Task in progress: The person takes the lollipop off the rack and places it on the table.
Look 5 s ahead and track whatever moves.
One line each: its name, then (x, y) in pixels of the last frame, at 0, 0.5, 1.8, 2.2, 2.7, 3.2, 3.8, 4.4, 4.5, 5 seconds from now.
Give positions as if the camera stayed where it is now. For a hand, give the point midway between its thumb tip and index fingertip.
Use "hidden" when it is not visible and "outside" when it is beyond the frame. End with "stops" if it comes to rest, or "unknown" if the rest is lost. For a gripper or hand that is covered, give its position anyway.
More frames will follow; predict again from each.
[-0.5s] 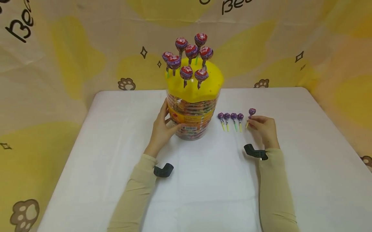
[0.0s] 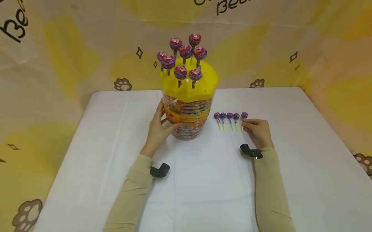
purple lollipop with yellow stick: (195, 76) (195, 76) (195, 75) (195, 75) (206, 72) (227, 80) (240, 90) (247, 89) (249, 89) (252, 92)
right hand: (242, 122) (241, 123) (192, 85) (191, 84) (200, 81) (219, 89) (233, 98) (241, 97) (243, 97) (247, 99)

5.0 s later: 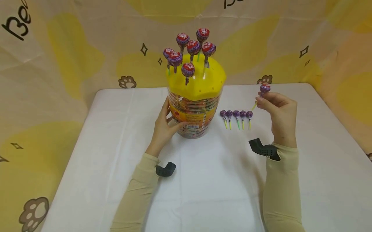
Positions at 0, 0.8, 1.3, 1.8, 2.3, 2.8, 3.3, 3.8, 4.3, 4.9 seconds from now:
purple lollipop with yellow stick: (264, 90) (258, 112) (257, 115) stops
purple lollipop with yellow stick: (208, 50) (208, 50) (208, 50) (208, 50) (208, 50) (208, 50) (208, 50) (208, 50) (208, 49) (215, 44)
right hand: (256, 96) (254, 117) (253, 119) (255, 120) (258, 109) (236, 89) (215, 69) (206, 65) (204, 62) (209, 57)

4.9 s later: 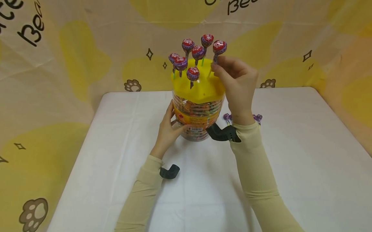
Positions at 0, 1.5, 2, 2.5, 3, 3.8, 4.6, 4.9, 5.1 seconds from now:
purple lollipop with yellow stick: (219, 48) (264, 73) (269, 84) (272, 94) (269, 108) (267, 117) stops
right hand: (213, 61) (255, 84) (260, 92) (265, 101) (264, 114) (263, 122) (264, 124) (267, 119) (269, 109)

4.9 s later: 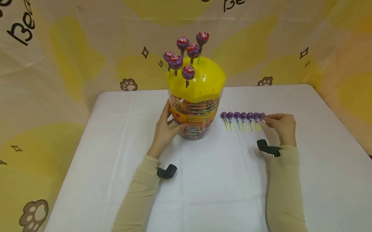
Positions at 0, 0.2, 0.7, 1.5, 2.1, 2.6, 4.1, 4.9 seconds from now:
purple lollipop with green stick: (202, 39) (202, 39) (202, 39) (202, 39) (202, 39) (202, 40) (242, 66) (245, 90)
right hand: (265, 117) (266, 107) (250, 86) (213, 58) (200, 52) (196, 52) (231, 76) (235, 98)

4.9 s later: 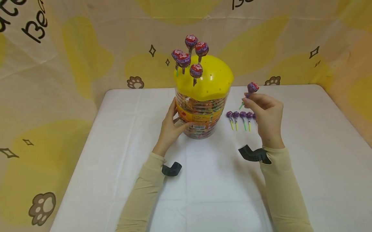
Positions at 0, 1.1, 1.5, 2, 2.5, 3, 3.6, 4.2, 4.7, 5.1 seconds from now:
purple lollipop with green stick: (252, 89) (246, 109) (239, 122) (235, 129) (235, 131) (235, 131) (232, 132) stops
right hand: (243, 97) (243, 118) (239, 129) (236, 136) (236, 137) (235, 137) (235, 138) (236, 134) (238, 104) (231, 77)

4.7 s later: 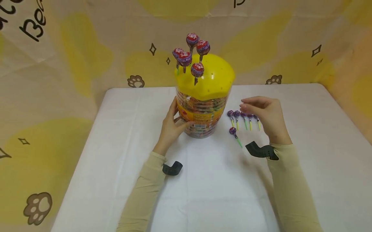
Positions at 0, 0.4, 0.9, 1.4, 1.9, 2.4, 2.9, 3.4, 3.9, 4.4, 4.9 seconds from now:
purple lollipop with yellow stick: (203, 48) (203, 48) (203, 48) (202, 49) (207, 41) (219, 42) (224, 50) (228, 58) (235, 69) (243, 83) (247, 100)
right hand: (239, 103) (232, 76) (204, 58) (199, 57) (200, 52) (209, 52) (216, 61) (219, 69) (227, 78) (236, 91) (242, 108)

